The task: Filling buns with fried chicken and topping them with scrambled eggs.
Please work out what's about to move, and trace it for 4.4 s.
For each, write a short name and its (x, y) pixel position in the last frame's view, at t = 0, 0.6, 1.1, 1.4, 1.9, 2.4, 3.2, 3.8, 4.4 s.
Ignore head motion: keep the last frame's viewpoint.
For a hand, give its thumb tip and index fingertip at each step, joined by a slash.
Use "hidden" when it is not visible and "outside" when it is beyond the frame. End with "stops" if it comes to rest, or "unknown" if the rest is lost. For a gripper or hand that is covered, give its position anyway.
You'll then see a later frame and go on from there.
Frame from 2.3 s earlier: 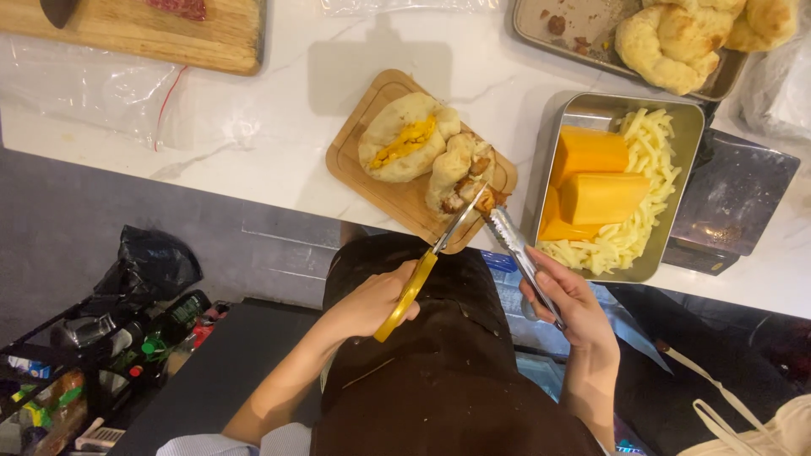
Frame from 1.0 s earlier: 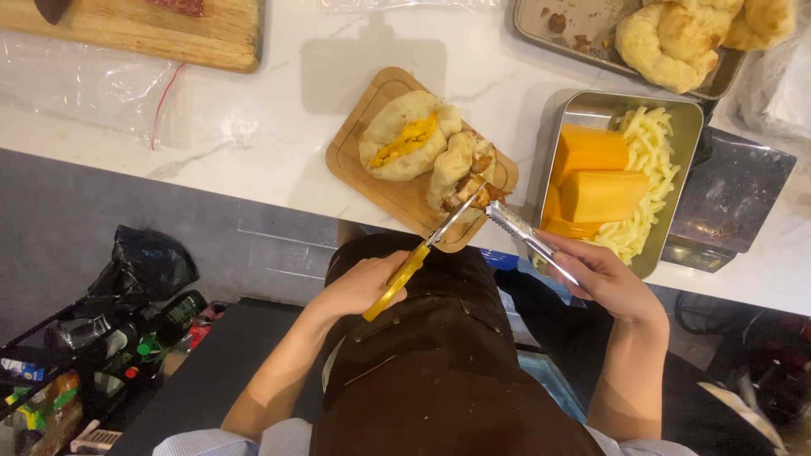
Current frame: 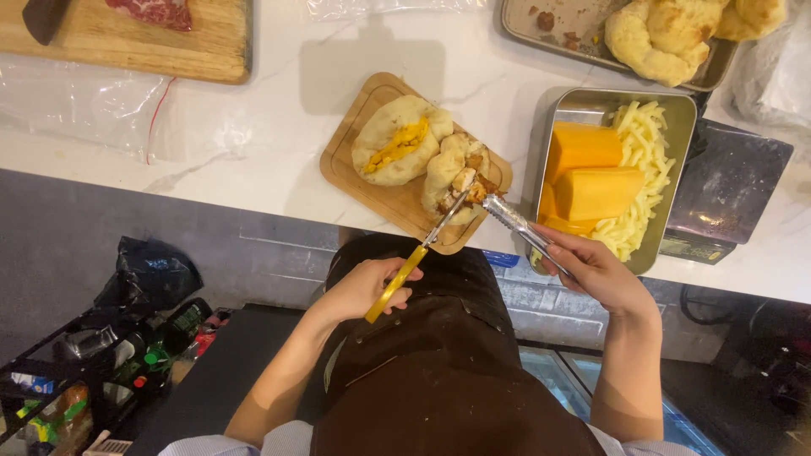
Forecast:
yellow-handled kitchen scissors: (419, 252) (418, 253) (415, 257) (408, 251) (413, 254) (408, 246) (412, 269) (405, 260) (409, 257)
metal tongs: (525, 232) (522, 232) (521, 229) (510, 226) (528, 240) (500, 232) (517, 233) (506, 226) (513, 243)
fried chicken piece: (475, 190) (481, 190) (486, 186) (474, 183) (496, 188) (475, 186) (493, 187) (470, 192) (474, 187)
left hand: (410, 293)/(418, 275) (411, 277)/(402, 276) (410, 297)/(388, 283) (403, 284)/(384, 273) (402, 290)/(386, 276) (402, 280)/(381, 265) (397, 316)/(405, 290) (391, 301)/(394, 268) (400, 288)/(396, 251)
right hand: (550, 251)/(533, 227) (547, 261)/(532, 235) (548, 259)/(532, 230) (536, 252)/(520, 225) (551, 259)/(536, 233) (525, 256)/(512, 230) (537, 266)/(529, 235) (535, 262)/(517, 228) (535, 264)/(519, 235)

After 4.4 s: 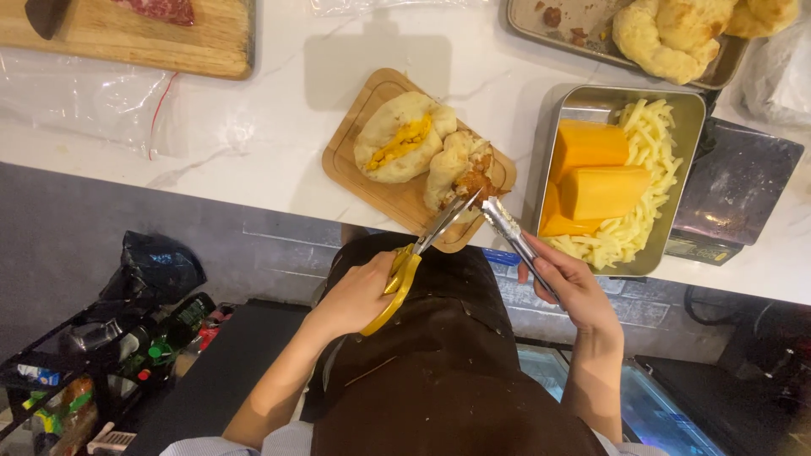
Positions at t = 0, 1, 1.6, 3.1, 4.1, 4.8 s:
metal tongs: (516, 243) (515, 231) (522, 229) (520, 220) (506, 225) (506, 228)
left hand: (401, 289)/(397, 251) (401, 295)/(405, 267) (403, 295)/(413, 272) (406, 291)/(414, 279) (389, 287)/(374, 261) (391, 292)/(374, 258)
right hand: (537, 264)/(522, 235) (543, 254)/(525, 229) (549, 253)/(532, 225) (553, 253)/(530, 225) (525, 253)/(513, 223) (528, 257)/(515, 228)

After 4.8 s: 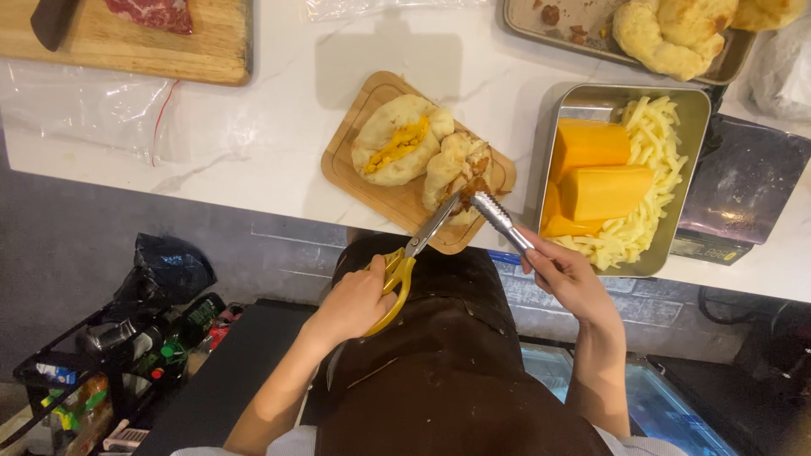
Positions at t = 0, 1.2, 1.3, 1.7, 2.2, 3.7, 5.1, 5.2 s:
yellow-handled kitchen scissors: (405, 258) (404, 267) (406, 263) (405, 254) (404, 257) (408, 245) (423, 247) (417, 239)
metal tongs: (507, 228) (522, 226) (508, 224) (513, 223) (509, 226) (521, 212) (528, 223) (533, 225)
left hand: (392, 295)/(376, 260) (391, 316)/(393, 276) (395, 311)/(398, 268) (397, 299)/(393, 269) (387, 303)/(385, 266) (389, 283)/(405, 268) (409, 292)/(414, 283) (406, 284)/(411, 278)
right hand: (529, 257)/(516, 228) (543, 259)/(523, 227) (534, 261)/(514, 232) (534, 262)/(515, 233) (536, 261)/(526, 236) (572, 240)/(546, 217) (541, 258)/(535, 241) (549, 264)/(548, 247)

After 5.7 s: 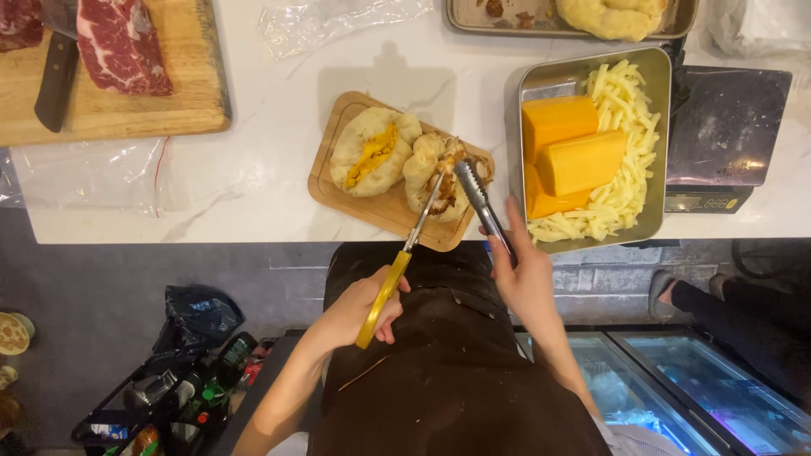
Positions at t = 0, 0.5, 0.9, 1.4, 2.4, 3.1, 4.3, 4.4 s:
yellow-handled kitchen scissors: (403, 257) (396, 256) (395, 258) (390, 268) (393, 261) (392, 260) (396, 248) (400, 247)
metal tongs: (485, 212) (462, 195) (488, 211) (500, 212) (481, 222) (460, 222) (459, 214) (458, 213)
left hand: (398, 301)/(404, 292) (387, 302)/(394, 292) (386, 302)/(390, 292) (382, 313)/(385, 301) (386, 305)/(385, 292) (383, 296)/(369, 278) (390, 282)/(372, 269) (397, 277)/(379, 265)
right hand: (492, 239)/(514, 194) (472, 230)/(477, 200) (486, 242)/(500, 211) (499, 236)/(509, 213) (485, 251)/(486, 225) (466, 254)/(471, 226) (464, 248)/(469, 220) (463, 247)/(468, 218)

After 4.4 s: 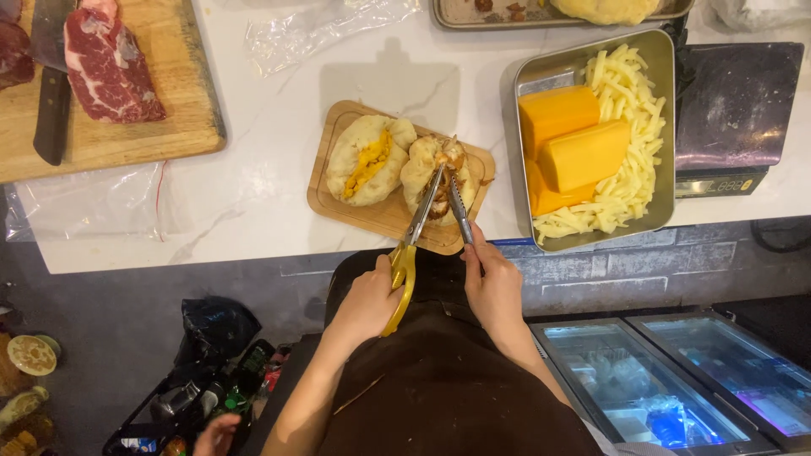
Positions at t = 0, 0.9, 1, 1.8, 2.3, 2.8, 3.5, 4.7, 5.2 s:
yellow-handled kitchen scissors: (405, 252) (420, 254) (423, 250) (421, 265) (427, 263) (399, 425) outside hidden hidden
metal tongs: (463, 215) (475, 192) (476, 191) (482, 208) (509, 202) (399, 269) outside outside outside
left hand: (405, 283)/(386, 272) (421, 290)/(401, 277) (422, 287)/(404, 275) (421, 302)/(402, 290) (426, 305)/(407, 290) (401, 455)/(389, 429) outside unknown
right hand: (469, 249)/(472, 220) (487, 227)/(489, 197) (487, 226)/(490, 198) (489, 245)/(494, 214) (513, 236)/(512, 206) (414, 288)/(402, 247) outside outside outside

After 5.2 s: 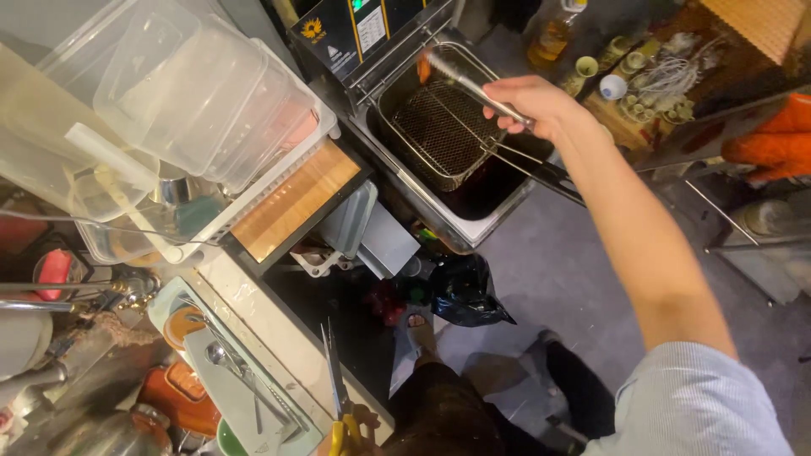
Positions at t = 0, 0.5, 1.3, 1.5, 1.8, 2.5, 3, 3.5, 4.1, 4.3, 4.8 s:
metal tongs: (479, 92) (571, 310) outside outside outside outside outside outside outside outside outside
fried chicken piece: (423, 68) (546, 269) outside outside outside outside outside outside outside outside outside
right hand: (489, 96)/(484, 100) (602, 344)/(553, 320) outside outside outside outside outside outside outside outside outside

